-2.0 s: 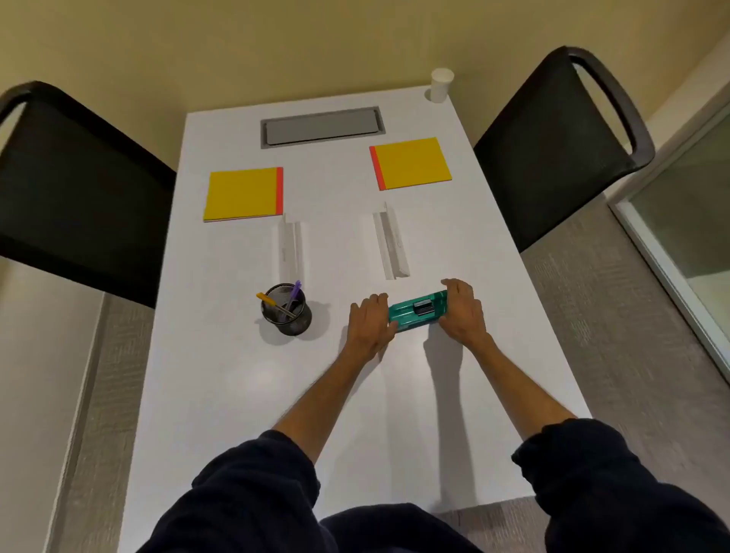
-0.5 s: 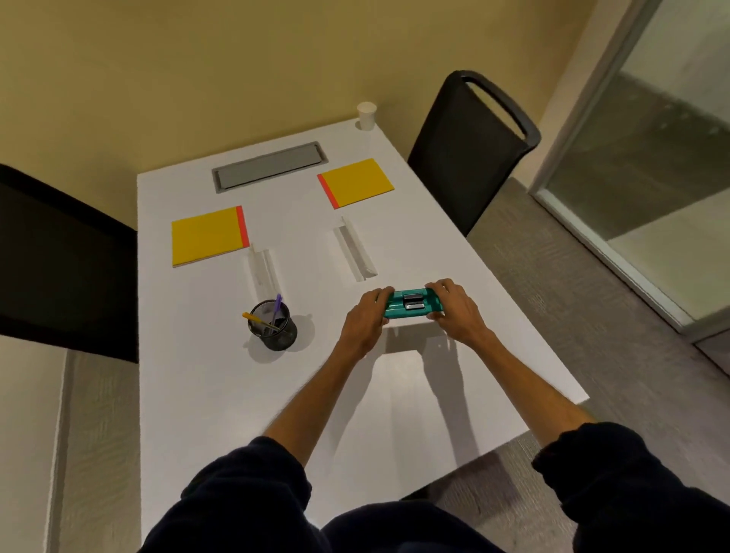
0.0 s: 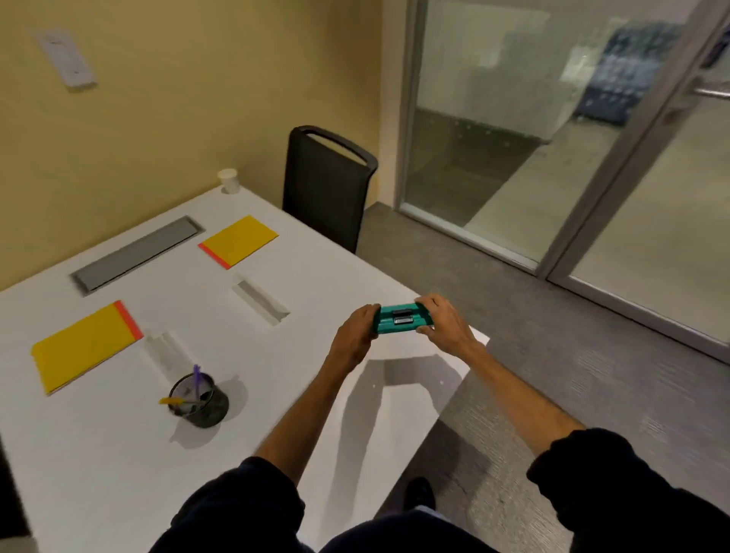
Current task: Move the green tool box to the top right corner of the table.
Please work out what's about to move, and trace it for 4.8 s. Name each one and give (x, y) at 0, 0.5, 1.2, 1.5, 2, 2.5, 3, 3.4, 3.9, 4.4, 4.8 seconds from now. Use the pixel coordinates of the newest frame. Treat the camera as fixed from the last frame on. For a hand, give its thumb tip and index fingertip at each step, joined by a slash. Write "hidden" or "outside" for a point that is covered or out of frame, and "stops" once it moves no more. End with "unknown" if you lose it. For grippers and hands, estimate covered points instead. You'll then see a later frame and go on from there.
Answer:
green tool box: (401, 318) (490, 314) (583, 281) (586, 257) (560, 203) (508, 173) (470, 143) (416, 132) (363, 119) (315, 110) (282, 113)
left hand: (377, 329)/(379, 302) (458, 320)/(467, 294) (557, 287)/(561, 261) (562, 263)/(564, 240) (542, 210)/(541, 192) (495, 180)/(490, 167) (461, 150)/(454, 138) (411, 139)/(403, 130) (360, 127)/(351, 118) (314, 118)/(304, 113) (284, 121)/(273, 118)
right hand: (419, 328)/(419, 301) (505, 327)/(507, 299) (598, 294)/(598, 272) (600, 268)/(599, 248) (572, 211)/(569, 194) (519, 178)/(512, 165) (479, 147)/(470, 136) (426, 134)/(416, 125) (372, 122)/(361, 114) (324, 109)/(310, 103) (290, 111)/(275, 106)

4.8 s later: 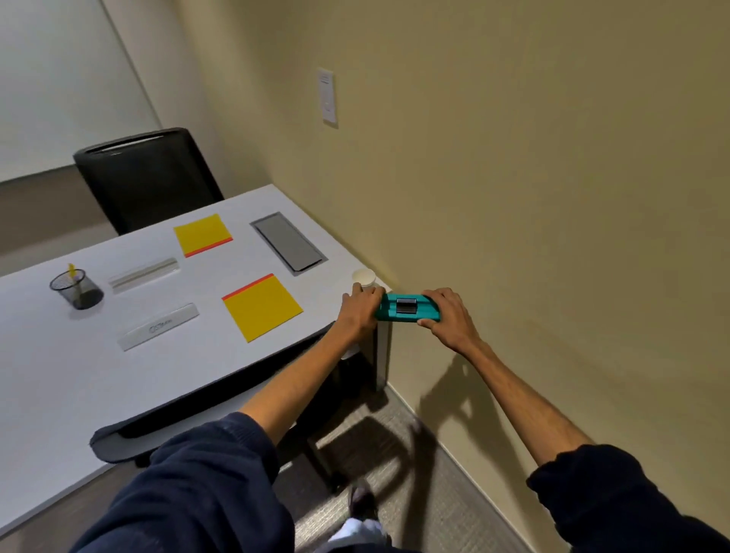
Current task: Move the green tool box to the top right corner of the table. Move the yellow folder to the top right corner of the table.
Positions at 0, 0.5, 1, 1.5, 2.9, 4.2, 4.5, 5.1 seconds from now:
green tool box: (407, 308) (352, 244) (331, 234) (314, 225) stops
left hand: (374, 312)/(378, 294) (328, 253)/(330, 239) (315, 234)/(314, 227) (300, 221)/(299, 214) (303, 251)/(285, 247) (256, 302)/(233, 310) (255, 310)/(238, 312) (245, 310)/(228, 310)
right hand: (421, 322)/(426, 294) (366, 250)/(365, 228) (343, 238)/(341, 219) (326, 231)/(326, 216) (307, 232)/(322, 227) (278, 284)/(287, 277) (280, 294)/(285, 287) (278, 293)/(278, 292)

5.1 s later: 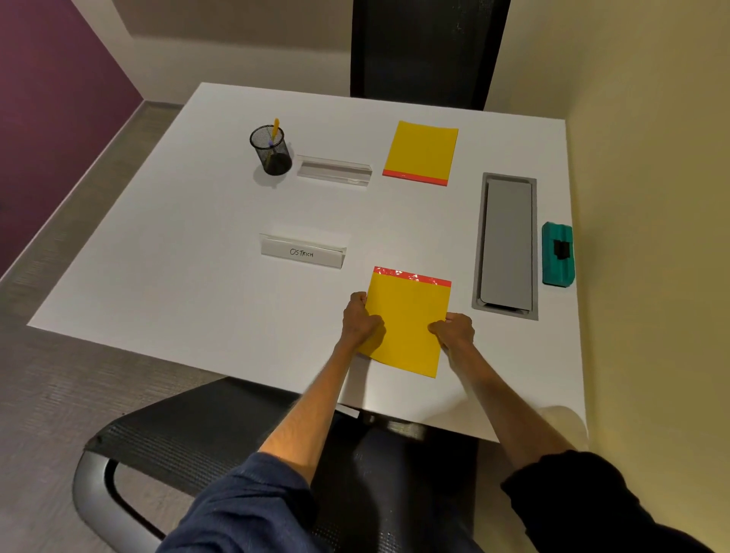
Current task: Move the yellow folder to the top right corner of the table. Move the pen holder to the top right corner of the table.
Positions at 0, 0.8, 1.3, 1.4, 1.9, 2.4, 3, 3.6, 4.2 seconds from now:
yellow folder with red edge: (406, 320) (419, 270) (451, 259) (459, 261) (509, 307) (533, 329) (527, 332) (530, 330) (513, 329)
left hand: (377, 323)/(364, 301) (393, 313)/(351, 300) (400, 284)/(403, 260) (406, 283)/(407, 259) (459, 302)/(470, 283) (500, 338)/(484, 291) (500, 348)/(486, 301) (505, 355)/(497, 317) (503, 295)/(485, 266)
right hand: (430, 328)/(431, 328) (444, 291)/(447, 279) (496, 281)/(505, 271) (506, 284)/(518, 270) (530, 328)/(569, 310) (545, 365)/(586, 345) (528, 354)/(551, 326) (534, 354)/(558, 326) (539, 307)/(559, 289)

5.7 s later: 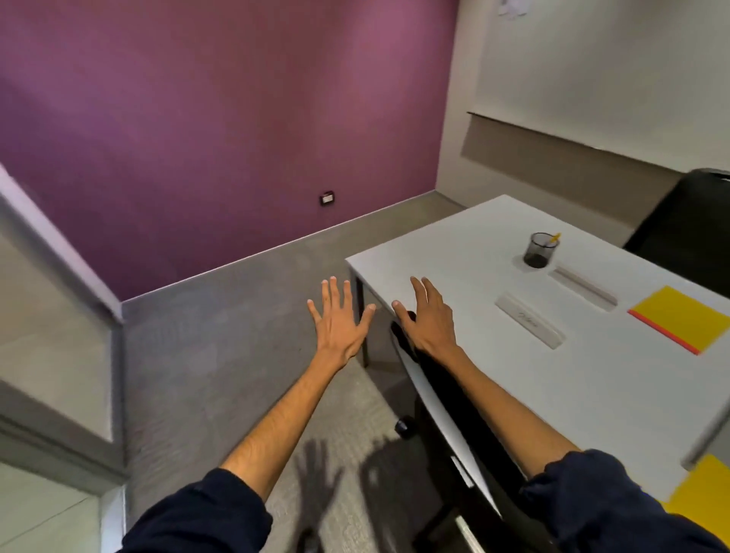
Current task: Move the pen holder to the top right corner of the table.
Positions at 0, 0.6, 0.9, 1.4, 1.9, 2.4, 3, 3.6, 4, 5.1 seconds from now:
left hand: (370, 305)/(344, 281) (222, 271)/(202, 255) (216, 263)/(197, 251) (238, 203)/(223, 196) (262, 170)/(251, 164) (294, 145)/(288, 139) (387, 130)/(384, 123) (473, 143)/(478, 137) (523, 158)/(537, 153) (537, 224)/(562, 230)
right hand: (398, 301)/(415, 278) (254, 268)/(273, 252) (242, 254)/(257, 240) (258, 199)/(270, 190) (276, 164)/(287, 158) (308, 140)/(319, 139) (400, 125)/(411, 126) (485, 146)/(499, 153) (535, 160)/(547, 171) (528, 223)/(543, 242)

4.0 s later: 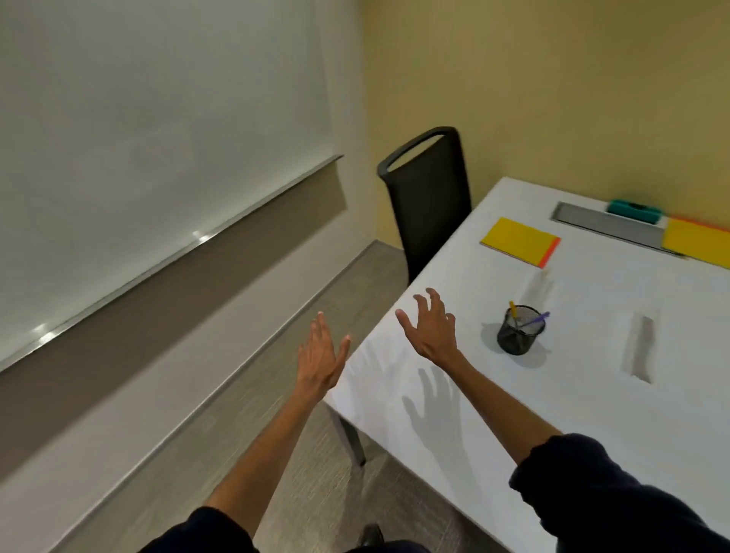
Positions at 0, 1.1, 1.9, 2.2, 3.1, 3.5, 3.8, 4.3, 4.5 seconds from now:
black mesh pen holder: (520, 330) (520, 328) (479, 310) (424, 297) (250, 266) (246, 241) (260, 210) (301, 177) (318, 162)
left hand: (348, 338)/(318, 315) (511, 325)/(502, 299) (475, 312)/(468, 291) (413, 303)/(409, 279) (232, 271)/(232, 253) (233, 243)/(232, 228) (249, 208)/(248, 197) (290, 172)/(294, 166) (307, 157)/(311, 151)
right hand: (401, 311)/(417, 299) (521, 335)/(558, 318) (471, 318)/(489, 299) (415, 302)/(432, 283) (242, 277)/(254, 253) (241, 248)/(252, 230) (256, 213)/(265, 199) (294, 177)/(303, 166) (311, 162)/(323, 155)

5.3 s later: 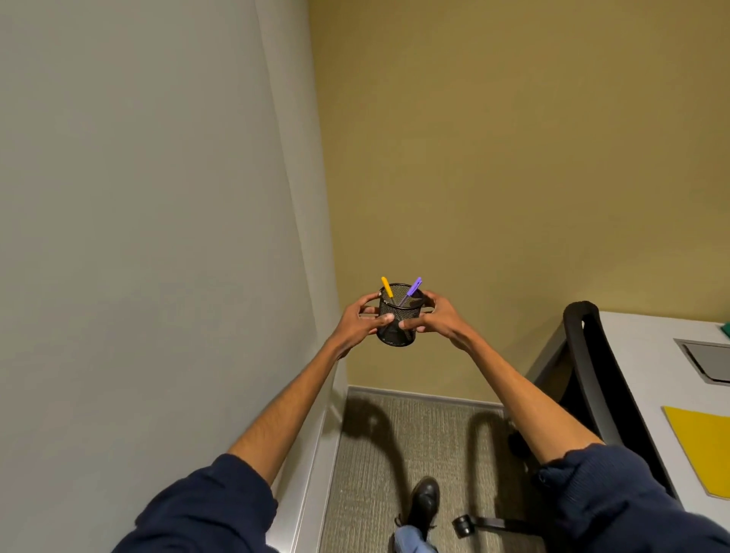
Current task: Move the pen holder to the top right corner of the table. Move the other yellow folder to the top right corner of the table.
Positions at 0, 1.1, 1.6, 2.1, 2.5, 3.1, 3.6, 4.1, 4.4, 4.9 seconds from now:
black mesh pen holder: (399, 315) (612, 267) (713, 309) (719, 311) (717, 317) stops
yellow folder with red edge: (703, 449) (703, 449) (703, 449) (703, 449) (703, 449) (703, 449) (703, 449) outside (728, 464) outside
left hand: (394, 319)/(382, 295) (604, 265)/(598, 250) (696, 301)/(699, 291) (699, 305)/(715, 296) (700, 318)/(718, 308) (693, 340)/(695, 326) (729, 396)/outside outside outside outside
right hand: (401, 324)/(409, 296) (614, 273)/(630, 260) (699, 310)/outside (706, 315)/outside (708, 322)/outside (712, 338)/outside outside outside outside outside

